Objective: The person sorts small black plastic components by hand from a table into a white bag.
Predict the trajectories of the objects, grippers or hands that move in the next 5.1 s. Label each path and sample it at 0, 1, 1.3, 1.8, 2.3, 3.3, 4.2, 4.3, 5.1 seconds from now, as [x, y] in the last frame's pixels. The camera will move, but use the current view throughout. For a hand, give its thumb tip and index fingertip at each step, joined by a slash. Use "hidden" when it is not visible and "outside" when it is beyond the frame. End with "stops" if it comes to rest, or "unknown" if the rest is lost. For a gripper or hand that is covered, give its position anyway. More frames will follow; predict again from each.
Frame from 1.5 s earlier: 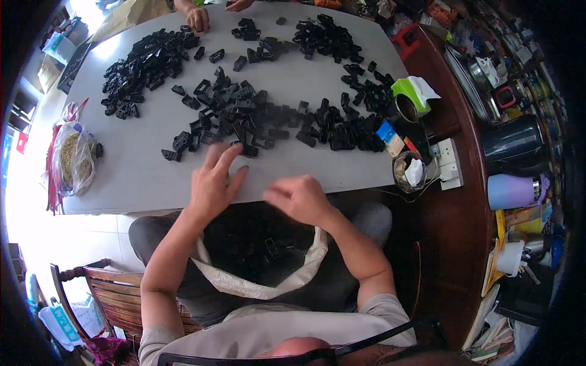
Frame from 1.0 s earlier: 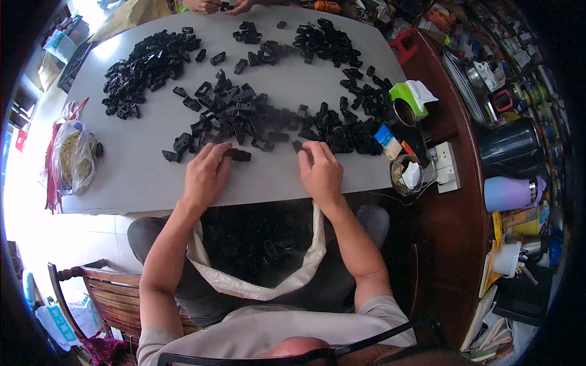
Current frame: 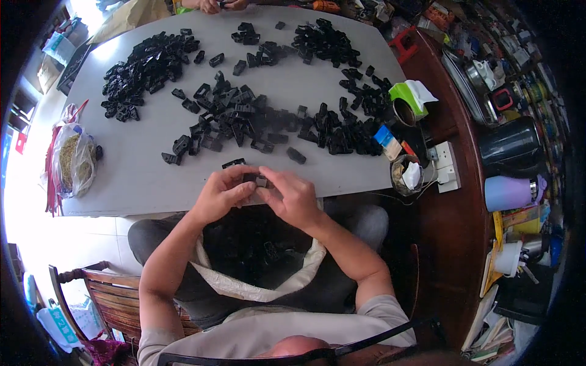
small black plastic insert: [296, 156] [259, 179] hidden hidden hidden hidden hidden hidden hidden
black plastic buckle frame: [234, 165] [234, 165] [234, 165] [234, 165] [237, 168] [240, 173] [238, 172] [238, 173] [245, 179]
small black plastic insert: [277, 138] [277, 138] [277, 138] [277, 138] [276, 139] [267, 161] hidden hidden [258, 208]
left hand: [253, 185]/[258, 174] [248, 190]/[256, 175] [256, 185]/[258, 181] [256, 194]/[257, 189] [237, 178]/[232, 160] [242, 182]/[239, 166] [240, 179]/[238, 163] [240, 182]/[238, 166] [245, 190]/[248, 170]
right hand: [260, 192]/[263, 169] [265, 191]/[265, 176] [262, 192]/[262, 178] [260, 193]/[257, 183] [282, 149]/[285, 136] [280, 170]/[276, 156] [258, 225]/[247, 216] [255, 231]/[244, 218] [257, 214]/[253, 201]

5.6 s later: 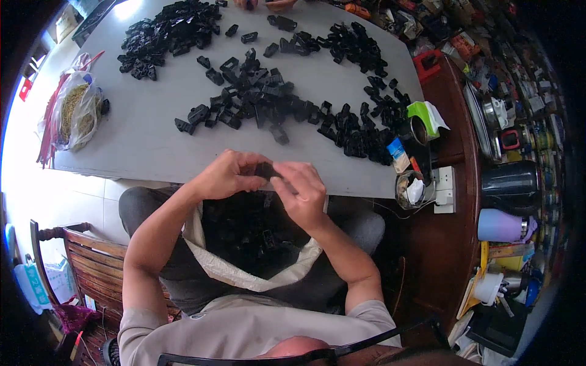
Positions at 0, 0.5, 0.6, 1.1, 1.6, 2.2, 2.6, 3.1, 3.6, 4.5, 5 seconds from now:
black plastic buckle frame: [279, 135] [279, 135] [279, 135] [279, 135] [270, 142] [265, 159] [264, 162] [272, 162] [273, 199] hidden hidden
small black plastic insert: [327, 132] [327, 132] [327, 132] [327, 132] [316, 138] [282, 161] [275, 164] hidden hidden hidden hidden
black plastic buckle frame: hidden hidden hidden hidden hidden hidden hidden hidden hidden [255, 144] [266, 149]
small black plastic insert: hidden hidden hidden hidden hidden hidden hidden hidden hidden [314, 140] [293, 154]
left hand: [264, 185]/[272, 168] [264, 174]/[271, 169] [263, 175]/[272, 169] [263, 153]/[270, 135] [262, 153]/[265, 144] [267, 168]/[272, 150] [267, 174]/[273, 161] [272, 169]/[277, 157] [245, 151]/[252, 134] [246, 156]/[255, 134] [259, 152]/[270, 146]
right hand: [277, 178]/[279, 165] [271, 181]/[271, 170] [273, 177]/[275, 164] [288, 171]/[289, 163] [318, 141]/[320, 136] [288, 165]/[291, 151] [281, 171]/[280, 159] [281, 168]/[283, 155] [283, 194]/[280, 184] [314, 149]/[319, 138] [293, 165]/[300, 148]

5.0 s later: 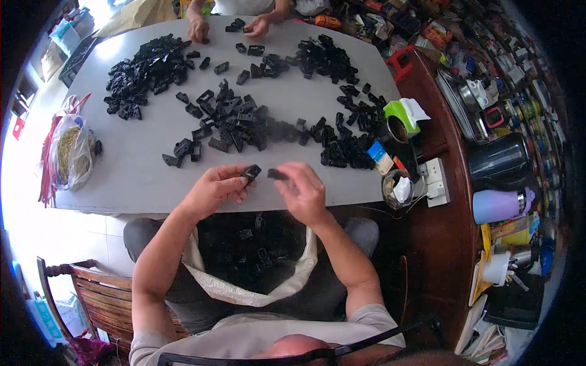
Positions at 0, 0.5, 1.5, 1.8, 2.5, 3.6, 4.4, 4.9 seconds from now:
black plastic buckle frame: [250, 173] [253, 186] [257, 195] hidden hidden hidden hidden hidden
small black plastic insert: [276, 174] [267, 182] hidden hidden hidden hidden hidden hidden
black plastic buckle frame: hidden hidden hidden hidden [241, 173] [251, 180] [249, 185] [262, 192]
small black plastic insert: hidden hidden hidden hidden [300, 162] [283, 176] [264, 183] hidden
left hand: [243, 176]/[254, 170] [256, 192]/[262, 181] [256, 196]/[261, 191] [226, 170]/[218, 161] [238, 183]/[236, 168] [248, 188]/[248, 172] [254, 192]/[255, 180] [259, 202]/[262, 191]
right hand: [277, 184]/[281, 167] [268, 193]/[270, 176] [262, 197]/[262, 192] [267, 206]/[270, 203] [305, 165]/[305, 152] [285, 187]/[280, 172] [264, 190]/[264, 175] [267, 197]/[268, 188]

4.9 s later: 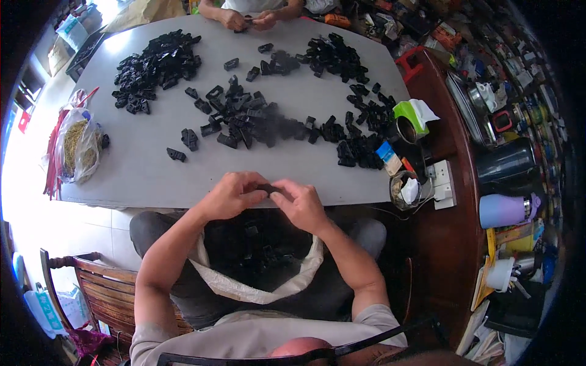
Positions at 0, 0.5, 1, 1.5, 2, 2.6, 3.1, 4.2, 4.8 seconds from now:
black plastic buckle frame: [227, 141] [232, 146] [244, 155] [254, 169] [266, 180] [259, 181] [261, 181] [256, 178] hidden
small black plastic insert: hidden [341, 160] [317, 160] [308, 165] [284, 175] [269, 180] hidden hidden hidden
left hand: [264, 198]/[267, 188] [222, 154]/[224, 136] [236, 160]/[235, 150] [249, 178]/[249, 161] [262, 192]/[263, 174] [263, 191]/[263, 175] [258, 190]/[262, 173] [262, 188]/[267, 173] [208, 172]/[210, 162]
right hand: [272, 195]/[273, 185] [340, 166]/[344, 158] [322, 161]/[325, 161] [316, 167]/[311, 155] [282, 183]/[283, 165] [276, 188]/[275, 173] [273, 188]/[273, 172] [271, 188]/[270, 173] [264, 210]/[261, 202]

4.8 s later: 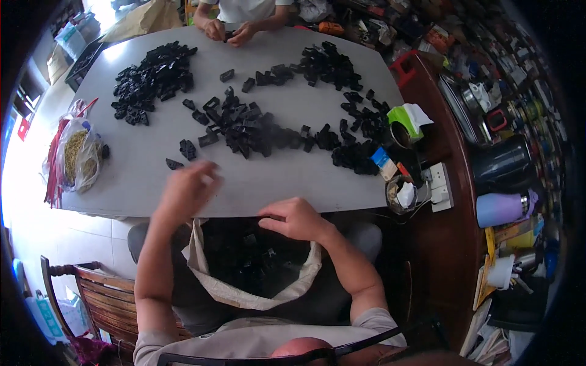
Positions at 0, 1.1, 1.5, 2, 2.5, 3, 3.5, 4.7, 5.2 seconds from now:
black plastic buckle frame: hidden [217, 162] [229, 170] [252, 198] [252, 201] [255, 204] hidden hidden hidden
small black plastic insert: hidden [298, 166] [301, 167] [263, 197] [262, 200] hidden hidden hidden hidden
left hand: [206, 182]/[208, 172] [212, 178]/[209, 171] [224, 181]/[222, 165] [252, 210]/[253, 193] [248, 212]/[252, 195] [255, 210]/[255, 200] [257, 193]/[244, 170] [248, 191]/[248, 175] [252, 195]/[254, 177]
right hand: [262, 218]/[260, 210] [302, 166]/[306, 160] [301, 173]/[304, 163] [267, 206]/[266, 191] [265, 211]/[266, 197] [261, 211]/[261, 196] [298, 188]/[301, 182] [321, 165]/[321, 155] [314, 178]/[317, 163]

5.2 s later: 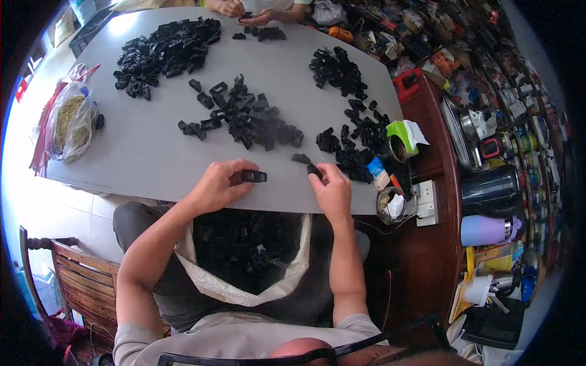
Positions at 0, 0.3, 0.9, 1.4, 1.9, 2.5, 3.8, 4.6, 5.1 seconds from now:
black plastic buckle frame: [254, 177] [256, 179] [254, 179] [250, 185] [259, 192] hidden hidden hidden hidden
small black plastic insert: [314, 171] [285, 178] [276, 178] [259, 186] hidden hidden hidden hidden hidden
small black plastic insert: [300, 158] [300, 158] [300, 158] [300, 158] [300, 158] [297, 159] [283, 173] [257, 187] hidden
black plastic buckle frame: [186, 128] [186, 128] [186, 128] [186, 128] [186, 128] [187, 129] [206, 144] [243, 187] [244, 185]
left hand: [249, 188]/[254, 170] [251, 191]/[256, 173] [251, 190]/[256, 171] [251, 196]/[257, 180] [258, 192]/[261, 188] [183, 132]/[183, 122] [203, 149]/[201, 140] [239, 197]/[242, 181] [246, 194]/[247, 179]
right hand: [310, 179]/[316, 166] [282, 186]/[290, 167] [281, 188]/[280, 175] [264, 195]/[264, 183] [265, 194]/[266, 184] [293, 173]/[297, 160] [288, 177]/[290, 164] [265, 195]/[265, 182] [256, 196]/[257, 184]

